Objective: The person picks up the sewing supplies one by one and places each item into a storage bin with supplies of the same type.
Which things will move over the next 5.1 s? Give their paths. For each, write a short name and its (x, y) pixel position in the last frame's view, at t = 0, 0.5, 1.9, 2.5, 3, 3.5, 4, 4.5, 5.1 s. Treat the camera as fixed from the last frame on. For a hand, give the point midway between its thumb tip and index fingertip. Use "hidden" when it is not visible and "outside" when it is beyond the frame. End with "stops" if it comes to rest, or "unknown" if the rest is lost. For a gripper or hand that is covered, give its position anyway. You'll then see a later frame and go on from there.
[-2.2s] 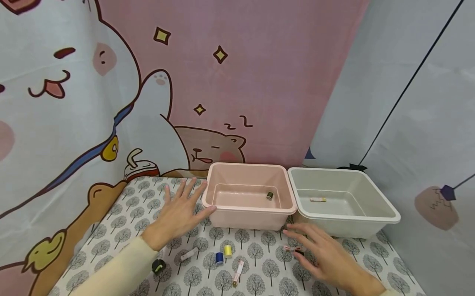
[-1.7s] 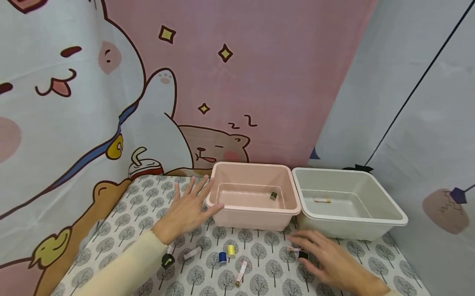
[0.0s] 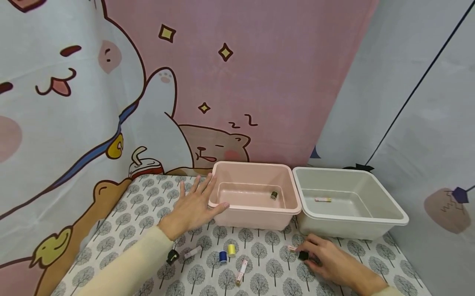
black thread spool: (304, 256) (299, 251) (275, 195) (266, 178) (264, 174) (263, 173) (262, 195) stops
right hand: (306, 257) (300, 255) (279, 198) (271, 182) (268, 175) (269, 174) (270, 172) (273, 172) (279, 182)

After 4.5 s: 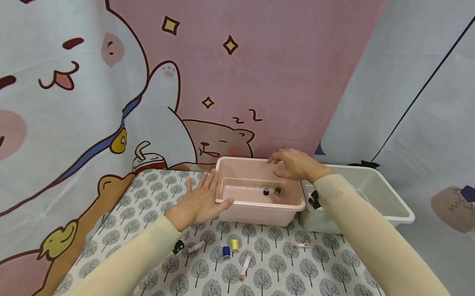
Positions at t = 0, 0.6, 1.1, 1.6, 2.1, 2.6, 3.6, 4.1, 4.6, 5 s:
right hand: (277, 169) (283, 179) (289, 193) (291, 205) (295, 217) (294, 231) (296, 249) (301, 247) stops

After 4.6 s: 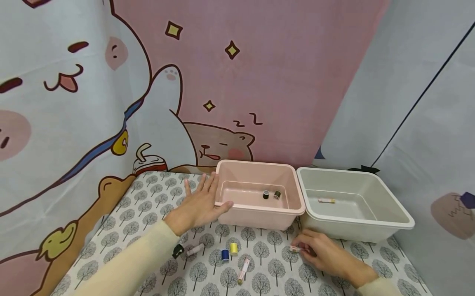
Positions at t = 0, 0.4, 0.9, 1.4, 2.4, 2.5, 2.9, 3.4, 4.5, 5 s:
small pink-and-white needle tube: (298, 249) (298, 249) (298, 247) (296, 243) (298, 231) (298, 227) (302, 215) (310, 199) (325, 178) (325, 175)
right hand: (301, 250) (299, 251) (300, 249) (299, 247) (299, 234) (300, 230) (304, 216) (312, 200) (329, 180) (330, 177)

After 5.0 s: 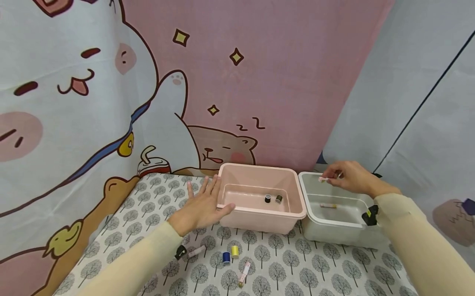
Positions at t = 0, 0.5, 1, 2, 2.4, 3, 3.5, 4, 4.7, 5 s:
small pink-and-white needle tube: (326, 179) (324, 177) (315, 207) stops
right hand: (331, 181) (328, 179) (326, 177) (323, 185) (320, 192) (314, 208) (308, 223) (293, 239) (266, 264) (256, 271)

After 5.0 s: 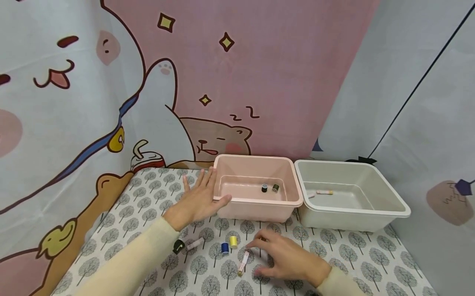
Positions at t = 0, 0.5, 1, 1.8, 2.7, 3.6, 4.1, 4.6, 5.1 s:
white needle tube with gold end: (243, 263) (243, 263) (243, 265) (244, 267) (250, 256) (269, 233) (279, 217) (289, 205) (303, 193)
right hand: (254, 262) (244, 271) (244, 272) (247, 270) (255, 260) (274, 238) (284, 223) (296, 209) (307, 197)

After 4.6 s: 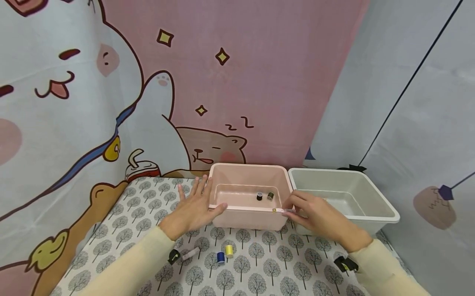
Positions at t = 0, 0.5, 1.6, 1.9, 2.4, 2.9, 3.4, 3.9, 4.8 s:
white needle tube with gold end: (284, 210) (297, 199) (311, 181) (316, 178) (328, 174) (341, 176) (344, 175) (334, 205) (334, 205)
right hand: (290, 215) (301, 203) (315, 184) (320, 181) (332, 176) (344, 178) (349, 177) (348, 175) (340, 174)

